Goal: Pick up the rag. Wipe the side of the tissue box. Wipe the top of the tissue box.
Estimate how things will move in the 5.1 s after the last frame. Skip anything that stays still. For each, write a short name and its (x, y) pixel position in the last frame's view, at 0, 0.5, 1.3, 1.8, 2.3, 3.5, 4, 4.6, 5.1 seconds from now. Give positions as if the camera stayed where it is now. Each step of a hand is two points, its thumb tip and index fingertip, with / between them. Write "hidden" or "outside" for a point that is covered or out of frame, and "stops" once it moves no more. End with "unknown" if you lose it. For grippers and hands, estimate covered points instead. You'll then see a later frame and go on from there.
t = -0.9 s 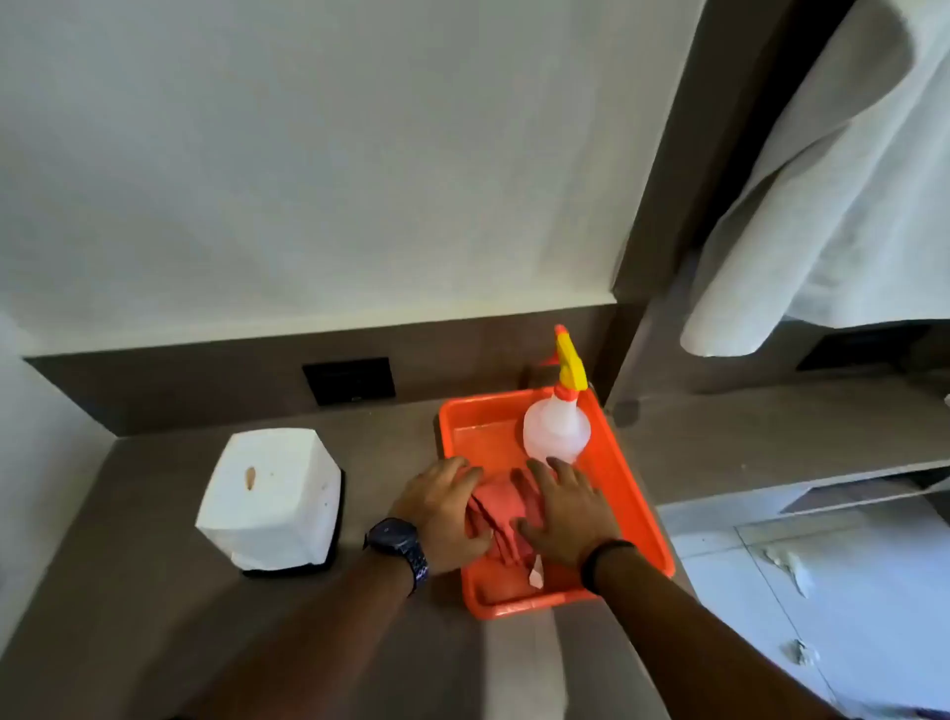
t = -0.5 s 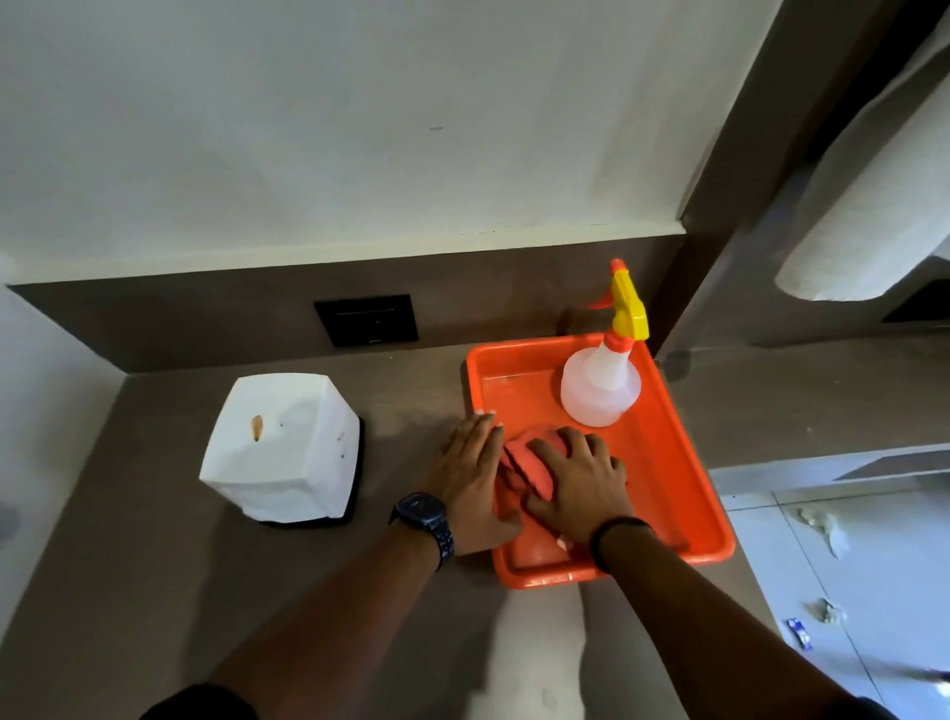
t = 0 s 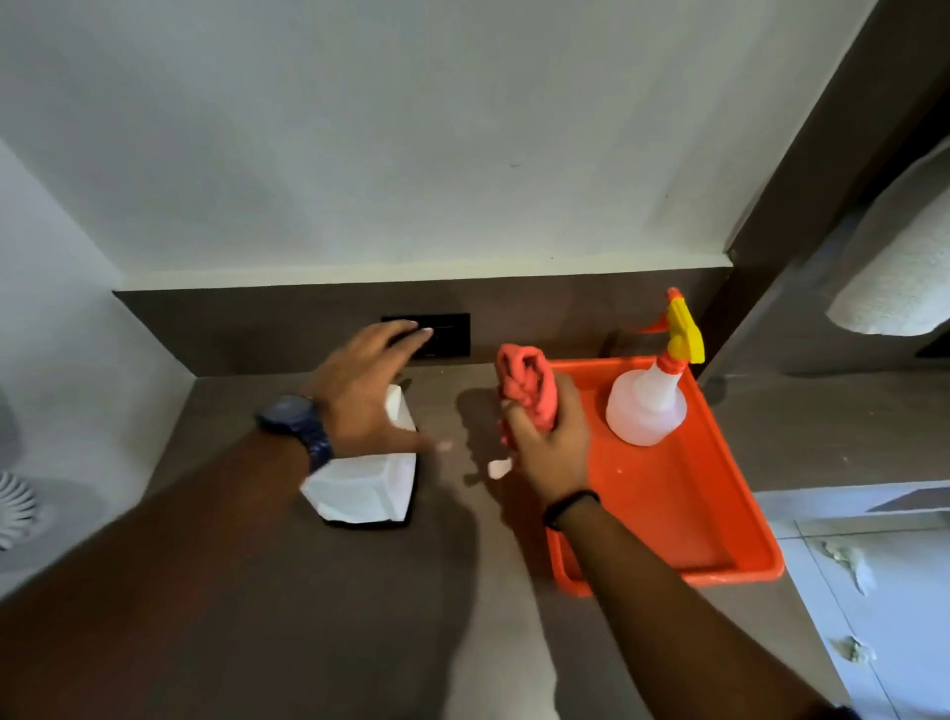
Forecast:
red cloth rag: (525, 387) (412, 458) (412, 403) (405, 406) (409, 418) (415, 466) (322, 418) (335, 412) (332, 411)
white tissue box with black base: (364, 468) (354, 458) (357, 459) (357, 462) (356, 462) (358, 460) (316, 474) (325, 474) (336, 471)
left hand: (450, 445)/(428, 328) (361, 496)/(373, 372) (362, 497)/(376, 382) (361, 496)/(376, 383) (361, 498)/(375, 379) (365, 497)/(374, 372) (339, 503)/(275, 357) (344, 498)/(293, 361) (354, 493)/(298, 367)
right hand: (510, 410)/(521, 380) (396, 444)/(407, 430) (403, 388)/(401, 394) (403, 389)/(396, 398) (408, 399)/(404, 400) (421, 435)/(423, 443) (317, 432)/(331, 391) (312, 429)/(327, 395) (317, 422)/(331, 393)

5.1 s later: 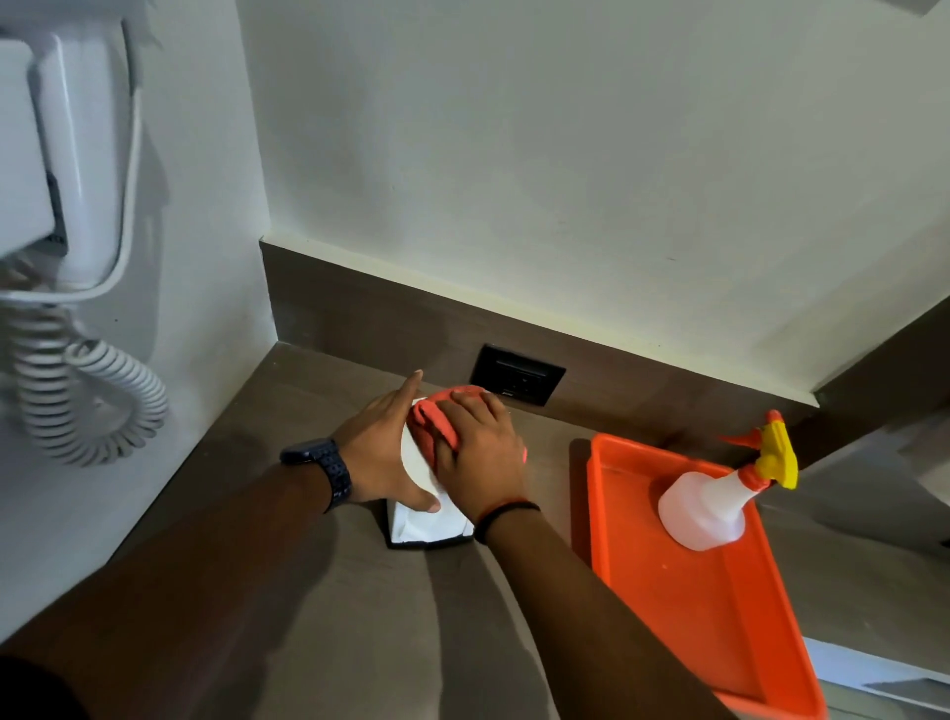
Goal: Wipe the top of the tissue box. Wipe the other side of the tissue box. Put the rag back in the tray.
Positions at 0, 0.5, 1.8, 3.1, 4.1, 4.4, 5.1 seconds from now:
red cloth rag: (450, 420) (554, 470) (479, 469) (480, 482) (480, 479) (487, 446) (646, 496)
white tissue box with black base: (427, 478) (461, 476) (427, 486) (426, 479) (425, 481) (424, 482) (438, 489)
left hand: (439, 506)/(417, 367) (493, 510)/(439, 399) (448, 525)/(466, 415) (447, 524)/(460, 406) (447, 522)/(471, 407) (445, 523)/(468, 404) (542, 501)/(509, 391)
right hand: (429, 426)/(439, 401) (558, 458)/(563, 441) (489, 445)/(481, 437) (487, 457)/(479, 454) (489, 450)/(473, 446) (491, 420)/(471, 428) (675, 470)/(658, 459)

